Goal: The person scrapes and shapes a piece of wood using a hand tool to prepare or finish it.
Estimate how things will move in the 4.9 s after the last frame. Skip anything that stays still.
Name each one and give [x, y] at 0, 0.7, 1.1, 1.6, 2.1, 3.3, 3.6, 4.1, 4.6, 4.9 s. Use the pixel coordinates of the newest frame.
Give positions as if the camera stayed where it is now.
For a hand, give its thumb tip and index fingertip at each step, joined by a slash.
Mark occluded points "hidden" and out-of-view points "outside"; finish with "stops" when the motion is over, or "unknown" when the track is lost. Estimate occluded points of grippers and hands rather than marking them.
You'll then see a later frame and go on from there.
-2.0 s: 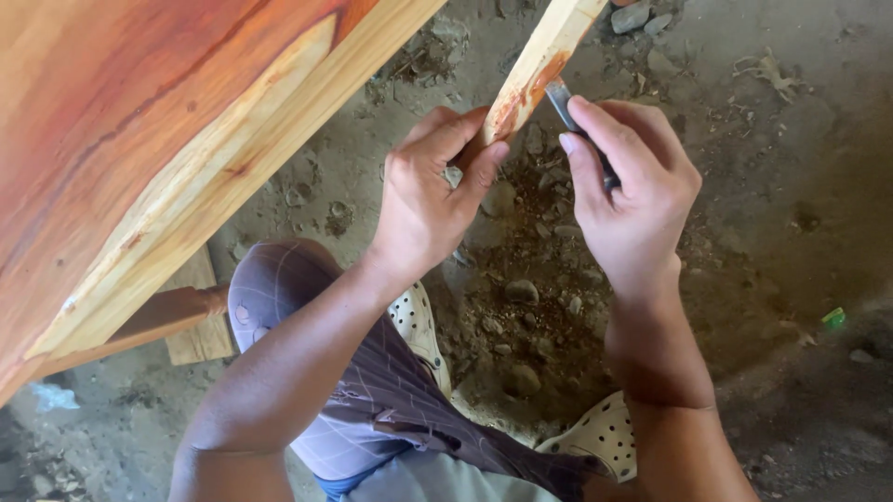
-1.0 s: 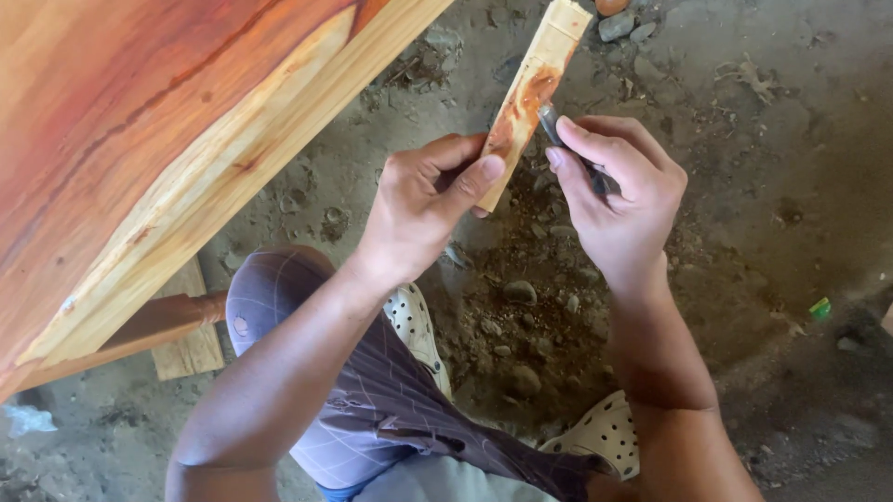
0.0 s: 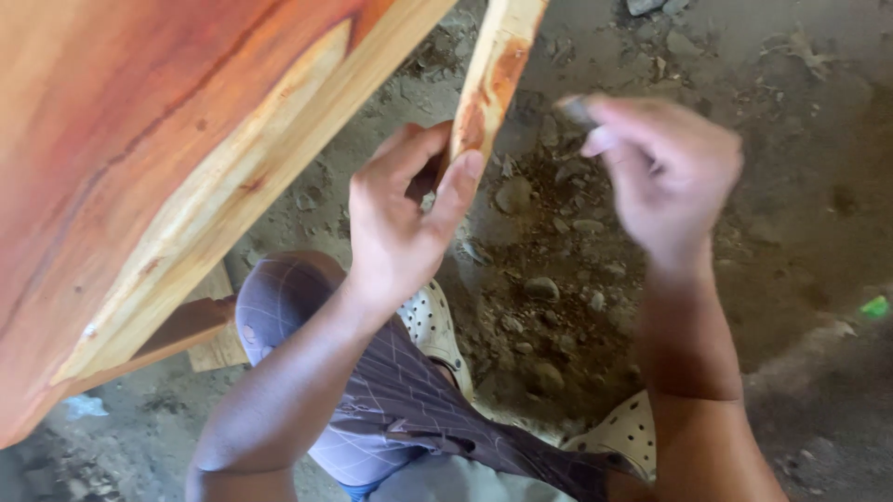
pale wooden stick: [493, 81] [613, 293] [620, 299] [636, 315] [649, 334] [493, 112] [653, 267] [652, 251] stops
chisel with black handle: [628, 146] [501, 45] [498, 10] [472, 82] [446, 129] [633, 145] outside outside outside outside
left hand: [478, 165]/[477, 150] [529, 344]/[544, 295] [532, 351]/[551, 302] [540, 360]/[555, 316] [544, 374]/[559, 328] [465, 190]/[449, 148] [561, 298]/[567, 248] [563, 294]/[573, 238] [561, 294]/[569, 240] [555, 297]/[562, 242]
right hand: [603, 111]/[592, 99] [468, 13]/outside outside [453, 50]/[462, 3] [414, 68]/[419, 14] [559, 122]/[550, 111] outside outside outside outside

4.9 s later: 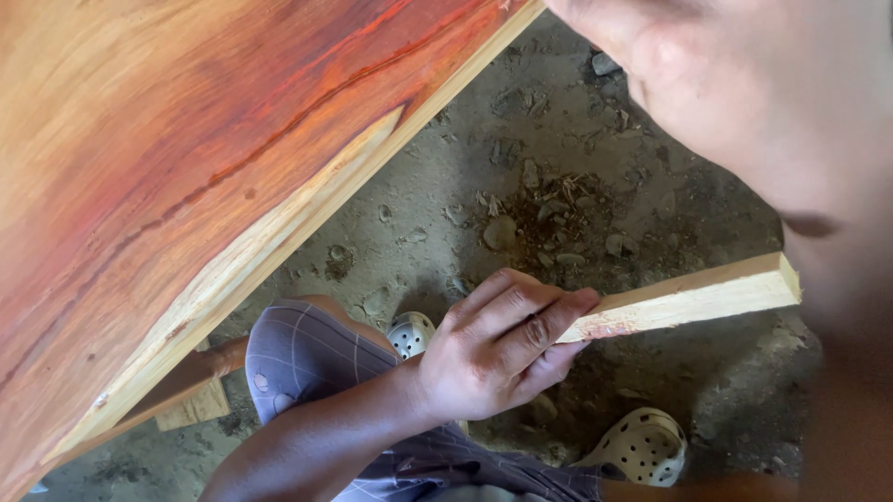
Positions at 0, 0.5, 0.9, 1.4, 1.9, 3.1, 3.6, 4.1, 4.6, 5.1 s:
pale wooden stick: [670, 304] [656, 323] [652, 329] [656, 345] [658, 372] [638, 330] [646, 309] [618, 274] [482, 148] [603, 235]
chisel with black handle: [563, 3] [612, 11] [651, 17] [553, 124] [531, 179] hidden [638, 22] [541, 131] [613, 224] [659, 102]
left hand: [581, 341]/[592, 294] [568, 356]/[575, 312] [568, 364]/[576, 314] [571, 365]/[576, 319] [561, 385]/[567, 338] [563, 363]/[566, 317] [570, 346]/[577, 298] [557, 315]/[561, 271] [482, 229]/[463, 189] [539, 286]/[532, 265]
right hand: outside [634, 15]/outside [610, 30]/[560, 16] [535, 70]/[540, 18] [495, 92]/[496, 60] [591, 40]/[572, 33] [587, 13]/[549, 15] [509, 99]/[514, 65] [558, 203]/[559, 169] [608, 85]/[600, 78]

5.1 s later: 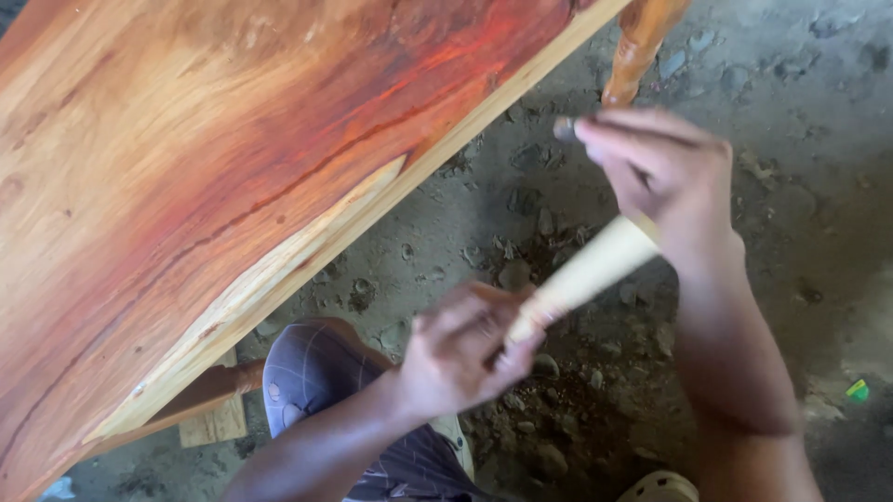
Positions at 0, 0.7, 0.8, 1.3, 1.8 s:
pale wooden stick: [583, 276] [625, 349] [623, 349] [623, 354] [625, 361]
chisel with black handle: [635, 160] [607, 90] [599, 114] [518, 192] [494, 161]
left hand: [524, 321]/[517, 301] [557, 373]/[570, 330] [557, 371]/[569, 331] [553, 375]/[566, 331] [557, 386]/[569, 337]
right hand: [590, 145]/[581, 139] [529, 103]/[519, 98] [543, 105]/[532, 95] [481, 169]/[484, 138] [479, 151]/[503, 117]

